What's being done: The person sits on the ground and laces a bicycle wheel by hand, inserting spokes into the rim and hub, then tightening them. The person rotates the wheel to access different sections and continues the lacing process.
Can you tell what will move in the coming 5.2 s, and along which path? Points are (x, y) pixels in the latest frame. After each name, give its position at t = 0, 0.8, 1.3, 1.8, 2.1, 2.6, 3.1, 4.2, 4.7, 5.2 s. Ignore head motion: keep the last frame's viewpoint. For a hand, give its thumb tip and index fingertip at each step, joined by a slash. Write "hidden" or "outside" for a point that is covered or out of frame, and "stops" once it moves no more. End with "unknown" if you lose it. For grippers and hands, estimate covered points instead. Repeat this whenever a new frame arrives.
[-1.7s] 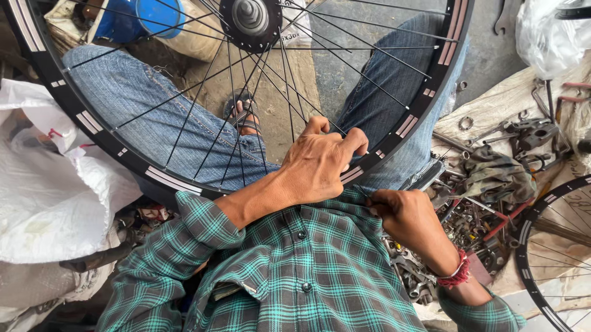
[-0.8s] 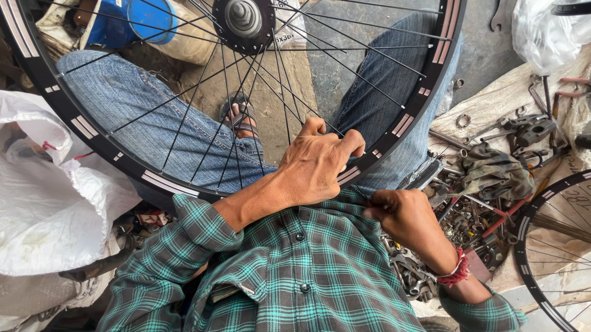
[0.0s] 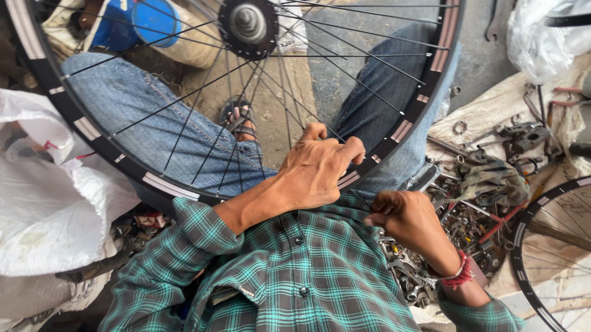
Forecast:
thin loose metal spoke: hidden hidden hidden hidden hidden hidden hidden (444, 187) (452, 195) (402, 180)
small silver spoke nipple: hidden hidden hidden hidden hidden hidden (368, 176) (363, 163) stops
left hand: (334, 170)/(356, 154) (332, 169)/(355, 155) (335, 154)/(358, 149) (343, 158)/(353, 149) (346, 157)/(357, 147) (360, 171)/(363, 159) (364, 185)/(374, 170) (349, 162)/(346, 154) stops
right hand: (364, 219)/(374, 211) (372, 212)/(367, 207) (429, 201)/(421, 191) (431, 103)/(432, 103) (427, 101)/(429, 105) (450, 119)/(451, 118) (383, 165)/(375, 164) (401, 172)/(421, 171) (392, 173)/(420, 173) (392, 173)/(422, 174)

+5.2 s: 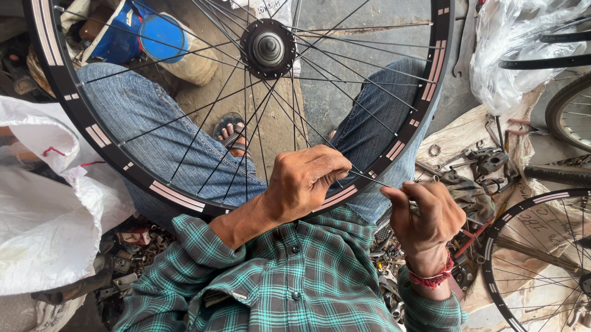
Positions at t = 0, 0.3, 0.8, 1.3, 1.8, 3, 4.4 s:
thin loose metal spoke: (392, 188) (415, 145) (448, 81) (477, 24) hidden hidden (353, 206)
left hand: (348, 172)/(347, 164) (343, 166)/(346, 144) (334, 140)/(337, 139) (339, 180)/(338, 179) (336, 178)/(329, 178) (339, 176)/(329, 176) (335, 183)/(359, 157)
right hand: (384, 182)/(410, 183) (410, 158)/(417, 155) (435, 6)/(444, 45) outside/(448, 16) (379, 221)/(380, 213) (354, 210)/(357, 201) (355, 210)/(354, 198)

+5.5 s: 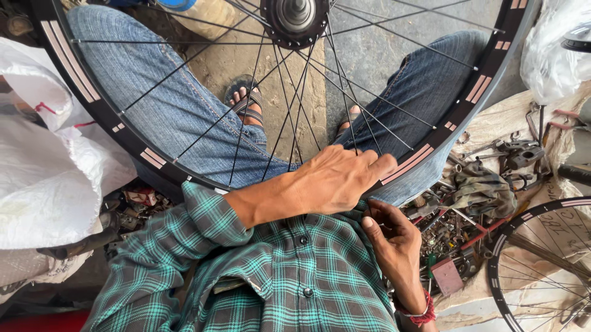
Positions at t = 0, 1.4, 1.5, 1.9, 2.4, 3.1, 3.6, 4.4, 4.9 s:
left hand: (367, 180)/(387, 159) (368, 181)/(388, 165) (365, 178)/(389, 161) (364, 173)/(389, 158) (365, 173)/(387, 161) (362, 184)/(394, 167) (362, 181)/(387, 162) (363, 183)/(389, 164) (375, 214)/(402, 169)
right hand: (365, 218)/(371, 202) (363, 222)/(369, 205) (363, 222)/(369, 204) (363, 221)/(368, 204) (365, 221)/(369, 204) (373, 219)/(369, 205) (367, 222)/(366, 220) (363, 234)/(377, 228) (572, 135)/(569, 128)

